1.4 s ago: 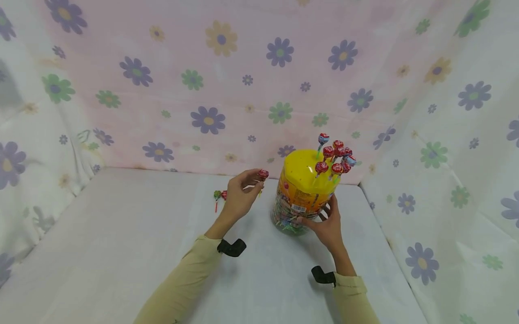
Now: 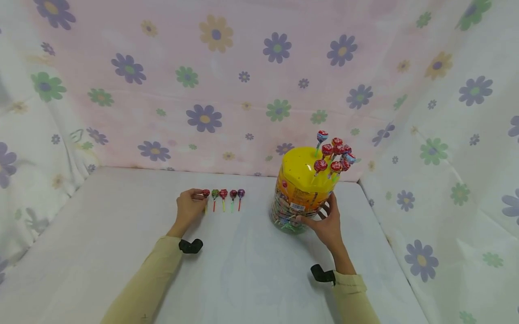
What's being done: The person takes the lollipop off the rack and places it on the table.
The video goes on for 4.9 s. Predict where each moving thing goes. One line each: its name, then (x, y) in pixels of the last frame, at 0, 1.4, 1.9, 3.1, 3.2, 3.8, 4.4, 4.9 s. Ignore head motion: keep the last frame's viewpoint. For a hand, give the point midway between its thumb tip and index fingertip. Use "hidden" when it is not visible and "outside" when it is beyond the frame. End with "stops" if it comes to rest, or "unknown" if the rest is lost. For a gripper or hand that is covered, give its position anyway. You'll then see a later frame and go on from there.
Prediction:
red lollipop with yellow stick: (320, 166) (320, 166) (320, 166) (319, 166) (319, 166) (309, 156) (288, 165) (262, 177)
left hand: (200, 195) (214, 189) (264, 176) (314, 169) (314, 168) (306, 158) (283, 169) (257, 180)

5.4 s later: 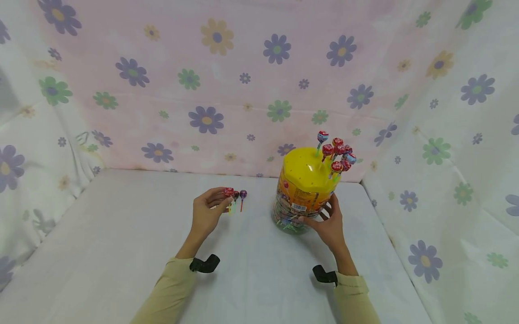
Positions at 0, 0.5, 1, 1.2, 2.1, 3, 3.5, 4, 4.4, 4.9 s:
red lollipop with yellow stick: (229, 193) (208, 197) (202, 194) stops
left hand: (225, 194) (204, 199) (197, 195) (197, 195) (191, 196) (247, 179) (283, 162) (304, 147) (315, 141) (318, 135)

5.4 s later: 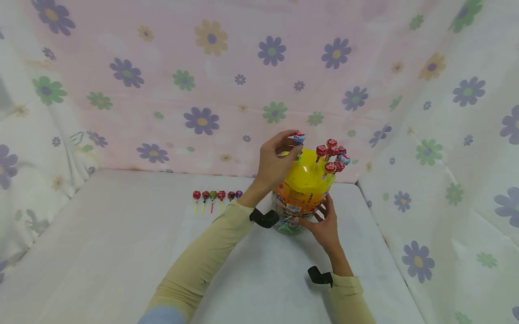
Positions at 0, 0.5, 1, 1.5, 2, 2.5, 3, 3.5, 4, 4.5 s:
blue lollipop with green stick: (298, 138) (265, 157) (234, 177) (208, 197) (191, 202) (185, 194) stops
left hand: (295, 140) (262, 159) (233, 179) (204, 199) (189, 203) (181, 195) (181, 196) (178, 197) (210, 190) (262, 183)

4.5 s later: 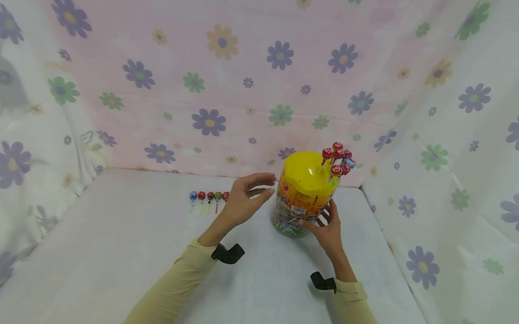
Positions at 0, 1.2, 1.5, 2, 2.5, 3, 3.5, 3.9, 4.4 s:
red lollipop with yellow stick: (328, 154) (328, 154) (327, 156) (328, 155) (290, 161) (254, 187) (240, 205) (238, 207) (236, 208)
left hand: (268, 184) (315, 161) (319, 160) (322, 157) (285, 164) (249, 190) (235, 207) (233, 210) (232, 211)

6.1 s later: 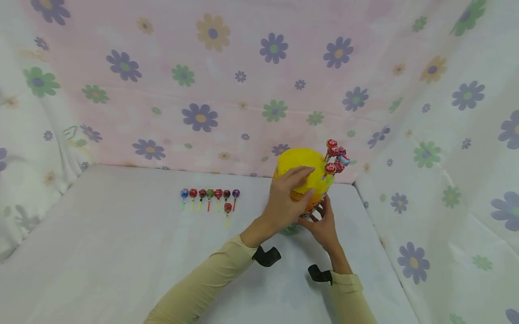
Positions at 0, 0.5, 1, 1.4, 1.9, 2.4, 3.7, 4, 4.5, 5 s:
orange and red lollipop: (331, 168) (331, 168) (330, 169) (333, 154) (278, 172) (239, 190) (221, 209) stops
left hand: (311, 182) (321, 176) (324, 170) (327, 157) (274, 175) (234, 192) (215, 211) (215, 213) (226, 213) (260, 198)

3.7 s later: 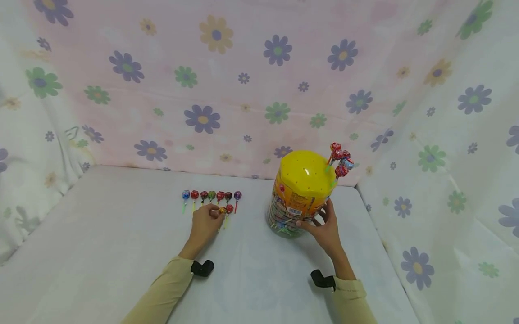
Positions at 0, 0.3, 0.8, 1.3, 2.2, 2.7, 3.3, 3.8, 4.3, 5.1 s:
red lollipop with green stick: (337, 155) (337, 155) (337, 155) (337, 155) (337, 155) (336, 155) (331, 149) (267, 179) (214, 205) (213, 208)
left hand: (217, 213) (217, 215) (228, 215) (263, 201) (322, 162) (330, 155) (326, 153) (262, 182) (210, 206) (207, 210)

